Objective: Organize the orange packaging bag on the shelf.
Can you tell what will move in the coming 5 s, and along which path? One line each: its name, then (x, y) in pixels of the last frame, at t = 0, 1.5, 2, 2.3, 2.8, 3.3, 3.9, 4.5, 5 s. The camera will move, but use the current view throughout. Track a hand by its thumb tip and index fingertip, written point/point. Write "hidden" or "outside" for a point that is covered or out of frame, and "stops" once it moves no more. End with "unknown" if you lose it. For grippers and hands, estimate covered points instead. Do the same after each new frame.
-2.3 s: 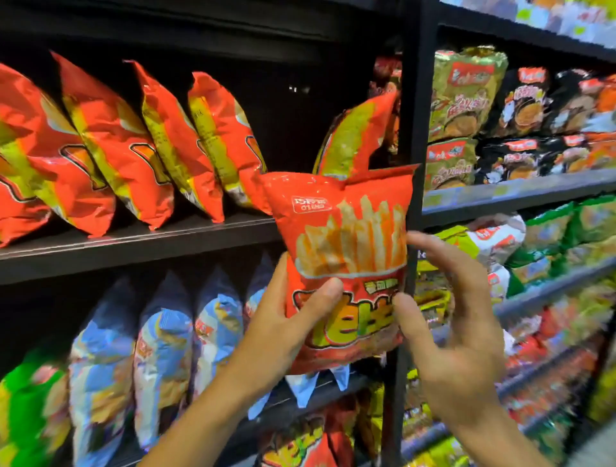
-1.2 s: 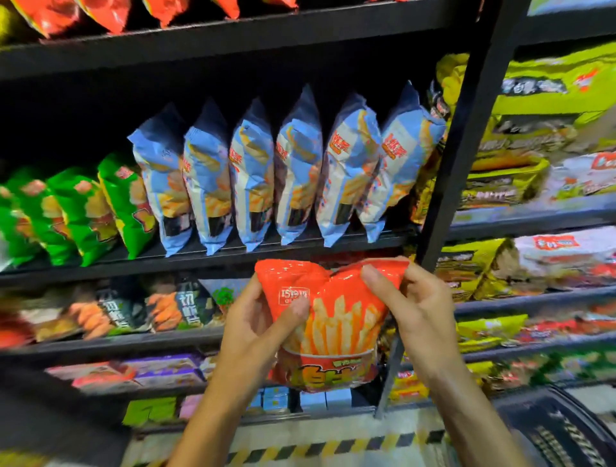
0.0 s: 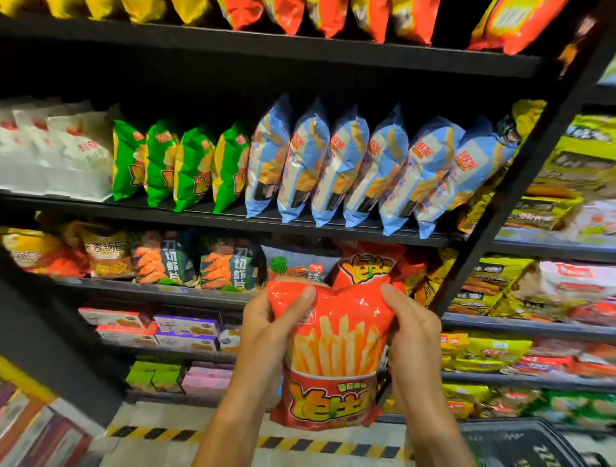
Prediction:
orange fries snack bag: (332, 351) (355, 319) (301, 324) (303, 303) (335, 321) (334, 348) (349, 377) (331, 378) (363, 318)
left hand: (319, 290)/(312, 289) (331, 337)/(320, 293) (277, 318)/(302, 325) (276, 306)/(288, 295) (306, 334)/(313, 307) (290, 326)/(317, 323) (331, 405)/(322, 322) (290, 337)/(320, 367) (340, 334)/(368, 326)
right hand: (383, 284)/(369, 316) (386, 299)/(368, 294) (336, 339)/(332, 301) (305, 359)/(341, 287) (361, 331)/(388, 287) (342, 373)/(348, 342) (374, 348)/(372, 363) (385, 349)/(358, 351) (432, 319)/(404, 299)

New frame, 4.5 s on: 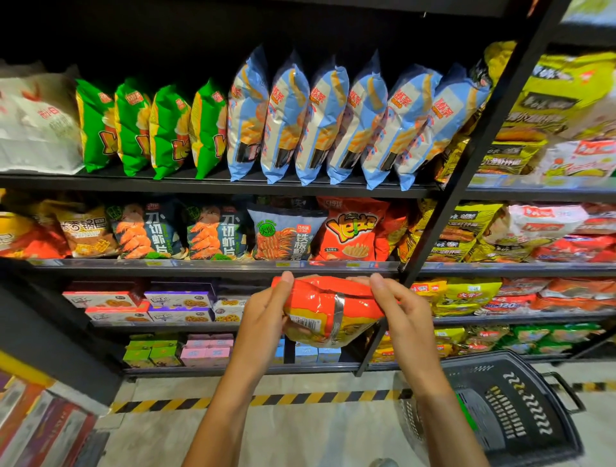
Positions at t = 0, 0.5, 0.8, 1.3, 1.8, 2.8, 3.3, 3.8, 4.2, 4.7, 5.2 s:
orange fries snack bag: (329, 308) (369, 245) (464, 129) outside outside outside outside outside outside stops
left hand: (289, 276)/(318, 300) (337, 257)/(361, 254) (373, 197)/(384, 147) outside outside outside outside outside outside outside (413, 16)/outside
right hand: (376, 277)/(351, 282) (417, 241)/(390, 234) (432, 202)/(444, 158) (488, 30)/outside outside outside outside outside outside outside (462, 31)/outside

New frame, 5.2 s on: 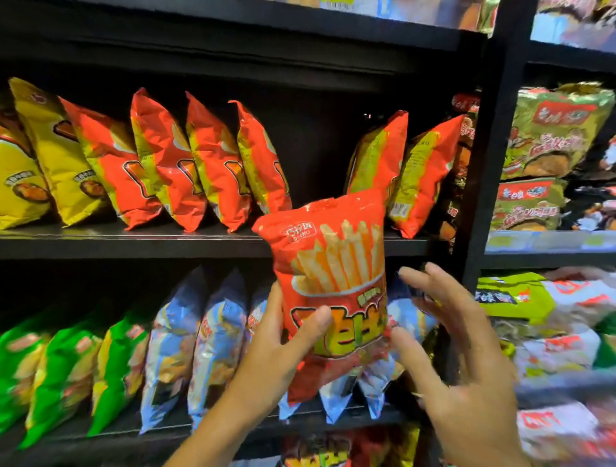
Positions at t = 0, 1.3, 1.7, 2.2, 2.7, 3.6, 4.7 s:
orange fries snack bag: (332, 294) outside outside outside outside outside outside
left hand: (333, 312)/(322, 273) outside outside outside outside outside outside
right hand: (391, 333)/(429, 267) outside outside outside outside outside outside

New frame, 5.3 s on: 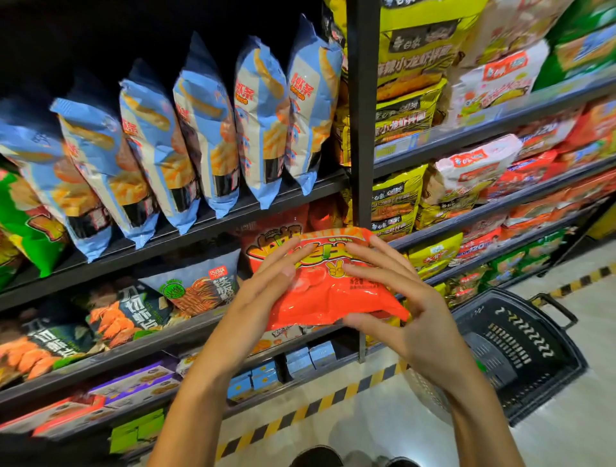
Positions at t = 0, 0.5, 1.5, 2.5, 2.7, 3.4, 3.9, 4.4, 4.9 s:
orange fries snack bag: (327, 279) (354, 294) (338, 279) (210, 15) outside outside outside outside outside
left hand: (294, 270)/(317, 247) (334, 305)/(331, 251) (282, 259)/(321, 250) (175, 50)/(179, 24) outside outside outside outside outside
right hand: (343, 321)/(343, 267) (366, 277)/(363, 263) (411, 248)/(355, 249) (268, 78)/outside outside outside outside outside outside

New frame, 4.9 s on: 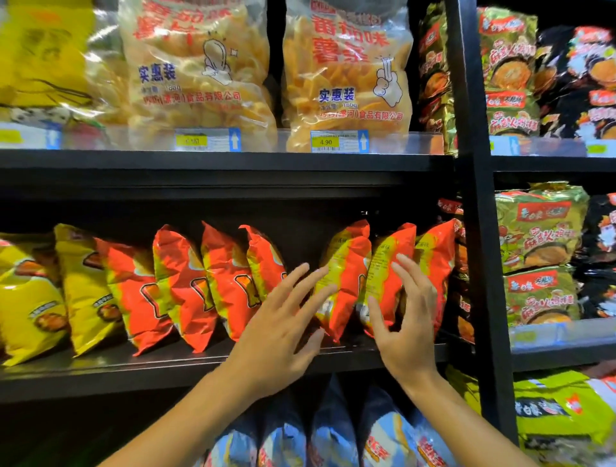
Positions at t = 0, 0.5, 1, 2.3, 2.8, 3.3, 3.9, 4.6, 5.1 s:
orange fries snack bag: (266, 262) (267, 276) (304, 267) hidden hidden hidden outside hidden hidden
left hand: (324, 329)/(333, 283) (226, 366)/(235, 331) (225, 373)/(238, 341) unknown
right hand: (371, 297)/(395, 263) (262, 310)/(288, 264) (311, 334)/(348, 281) outside unknown

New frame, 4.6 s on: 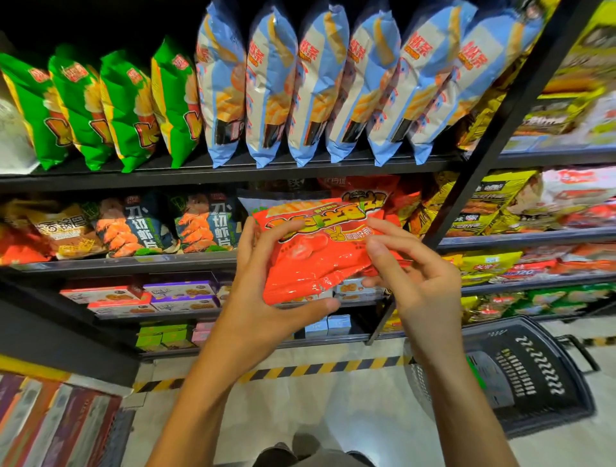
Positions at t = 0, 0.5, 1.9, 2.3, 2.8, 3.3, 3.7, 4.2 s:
orange fries snack bag: (322, 246) (316, 253) (409, 264) outside outside outside (544, 385) (484, 393)
left hand: (341, 310)/(314, 229) (305, 265)/(280, 223) (386, 298)/(400, 278) outside/(579, 265) outside (577, 325)/(574, 326) (505, 337)/(513, 324) (478, 340)/(478, 336)
right hand: (378, 249)/(369, 242) (367, 268)/(359, 229) (461, 301)/(485, 274) outside outside outside (545, 392)/(548, 392) (484, 396)/(484, 399)

